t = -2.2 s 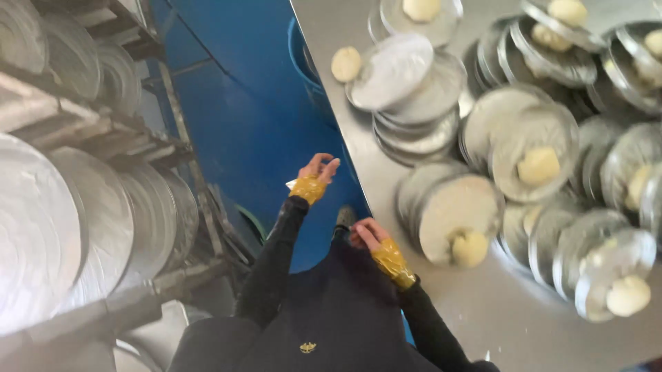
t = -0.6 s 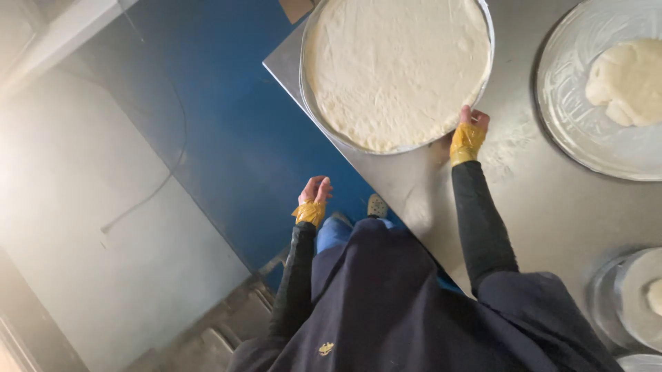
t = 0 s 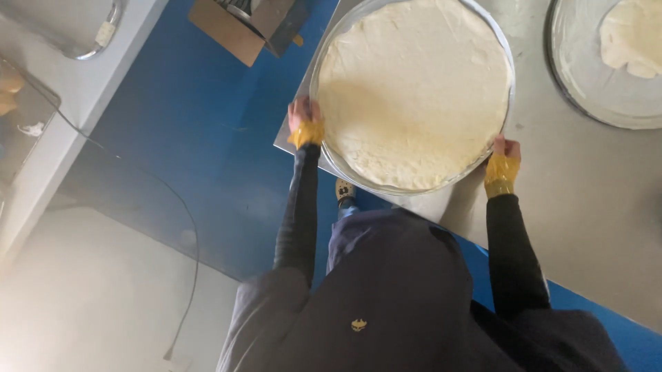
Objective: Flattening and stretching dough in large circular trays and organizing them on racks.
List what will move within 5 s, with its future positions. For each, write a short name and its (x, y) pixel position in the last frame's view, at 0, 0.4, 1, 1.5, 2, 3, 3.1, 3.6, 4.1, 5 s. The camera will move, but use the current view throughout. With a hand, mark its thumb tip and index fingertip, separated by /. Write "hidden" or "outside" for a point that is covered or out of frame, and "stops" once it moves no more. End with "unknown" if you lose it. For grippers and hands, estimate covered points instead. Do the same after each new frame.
large round metal tray with smooth yellowish dough: (412, 93) (422, 105) (464, 127) (590, 224) (608, 218) (597, 226) (595, 221) (586, 220) (586, 221) (579, 218)
left hand: (313, 102)/(308, 99) (326, 85)/(323, 79) (360, 93)/(358, 90) (490, 182)/(488, 178) (481, 194)/(478, 189) (481, 201)/(479, 198) (477, 201)/(476, 199) (468, 215)/(463, 211) (466, 208)/(461, 202) (462, 202)/(459, 198)
right hand: (500, 134)/(497, 142) (504, 165)/(502, 174) (549, 192)/(551, 200) outside (492, 263)/(510, 221) (483, 215)/(500, 182) (484, 207)/(501, 176) (471, 244)/(484, 209) (472, 232)/(485, 198) (474, 197)/(496, 166)

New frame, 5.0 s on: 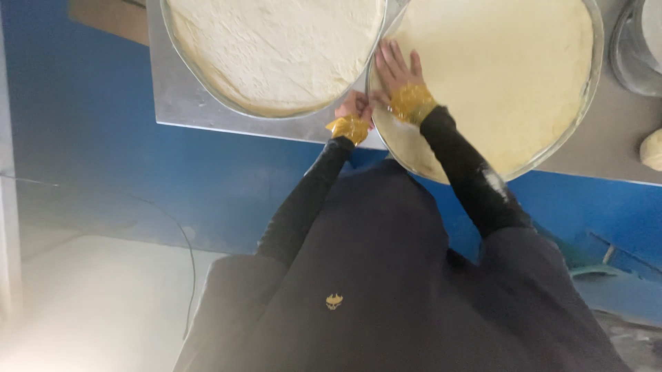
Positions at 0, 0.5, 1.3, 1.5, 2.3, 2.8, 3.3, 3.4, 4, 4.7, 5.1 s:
large round metal tray with smooth yellowish dough: (484, 72) (480, 84) (480, 84) (481, 82) (485, 82) (478, 79) (480, 79) (477, 80) (479, 82) (474, 87) (479, 78)
left hand: (371, 103)/(367, 100) (368, 129)/(365, 124) (370, 121)/(366, 119) (371, 122)/(366, 120) (374, 122)/(364, 122) (372, 119)/(366, 118) (373, 121)/(367, 119) (372, 119)/(366, 119) (370, 115)/(366, 116) (367, 119)/(363, 120) (365, 126)/(362, 123)
right hand: (371, 93)/(380, 48) (376, 146)/(373, 105) (368, 112)/(373, 72) (365, 100)/(376, 59) (373, 144)/(372, 97) (369, 116)/(371, 74) (365, 93)/(380, 45) (374, 90)/(389, 38) (394, 180)/(384, 135) (363, 101)/(376, 51) (370, 141)/(366, 94)

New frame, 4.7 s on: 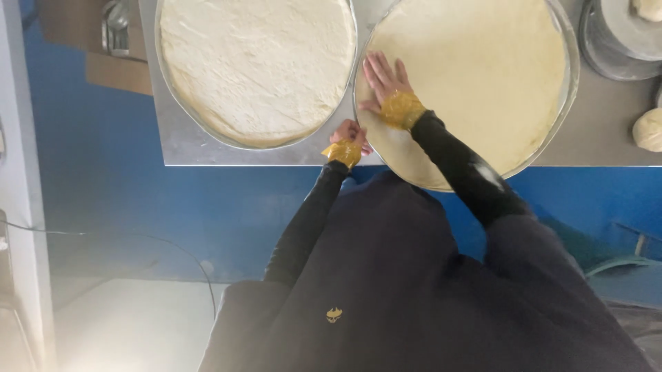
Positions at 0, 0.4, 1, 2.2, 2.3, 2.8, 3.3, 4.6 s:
large round metal tray with smooth yellowish dough: (467, 85) (470, 77) (475, 72) (477, 78) (477, 78) (477, 76) (482, 65) (482, 59)
left hand: (365, 128)/(362, 129) (364, 135)/(361, 133) (373, 130)/(370, 128) (377, 132)/(372, 133) (377, 131)/(372, 131) (380, 132)/(374, 129) (383, 123)/(377, 123) (381, 116)/(377, 114)
right hand: (358, 111)/(366, 62) (370, 149)/(360, 104) (361, 114)/(366, 67) (367, 106)/(378, 57) (365, 102)/(380, 51) (384, 148)/(378, 102) (381, 125)/(376, 83) (383, 126)/(378, 89)

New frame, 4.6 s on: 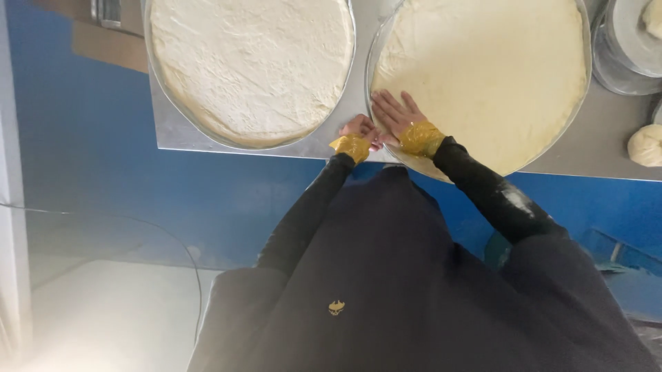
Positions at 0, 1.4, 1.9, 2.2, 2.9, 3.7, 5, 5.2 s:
large round metal tray with smooth yellowish dough: (479, 76) (481, 81) (479, 79) (477, 90) stops
blue-handled scissors bunched with yellow tape scraps: hidden hidden hidden hidden outside (301, 300) (163, 299) (163, 299)
left hand: (377, 128)/(373, 125) (379, 137)/(376, 134) (380, 142)/(377, 142) (359, 178)/(356, 176) (310, 252)/(308, 256) (334, 290)/(332, 294) (335, 357)/(333, 357) (292, 335)/(290, 334)
right hand: (379, 139)/(374, 102) (374, 123)/(377, 80) (366, 123)/(369, 77) outside outside (335, 290)/(321, 284) (275, 289)/(270, 279) (297, 293)/(293, 282)

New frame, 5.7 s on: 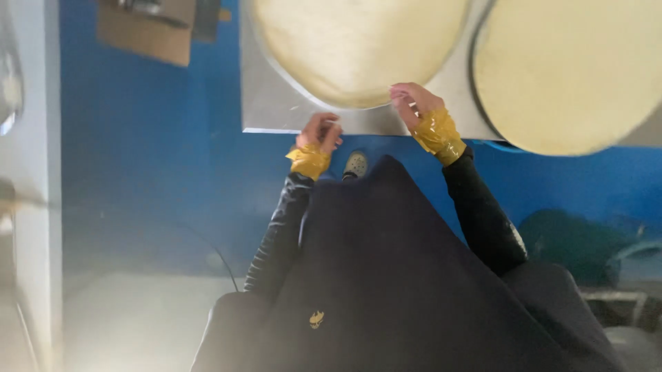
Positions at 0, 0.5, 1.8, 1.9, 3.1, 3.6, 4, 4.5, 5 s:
large round metal tray with smooth yellowish dough: (574, 52) (554, 19) (569, 3) (561, 5) (534, 2) outside outside outside outside
left hand: (335, 126)/(332, 119) (401, 95)/(400, 94) (415, 62)/(411, 58) (415, 62)/(410, 57) (411, 65)/(408, 58) (412, 78)/(408, 72) (411, 69)/(404, 71) (408, 73)/(403, 73) (418, 88)/(414, 87)
right hand: (395, 103)/(391, 91) (419, 85)/(444, 41) (428, 51)/(432, 5) (425, 57)/(428, 10) (406, 51)/(416, 4) (412, 80)/(414, 38) (413, 84)/(410, 46) (407, 54)/(408, 14) (402, 43)/outside

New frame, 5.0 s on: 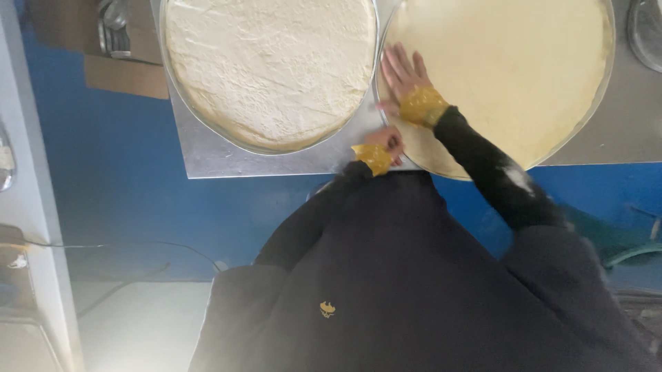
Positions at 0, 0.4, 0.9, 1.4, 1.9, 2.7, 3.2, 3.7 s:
left hand: (399, 139)/(395, 138) (389, 128)/(380, 117) (386, 130)/(378, 120) (389, 150)/(386, 137) (382, 132)/(377, 127) stops
right hand: (376, 106)/(385, 57) (384, 131)/(383, 87) (371, 95)/(387, 48) (376, 133)/(377, 89) (372, 117)/(380, 69) (388, 44)/outside (393, 54)/(427, 4) (377, 38)/outside

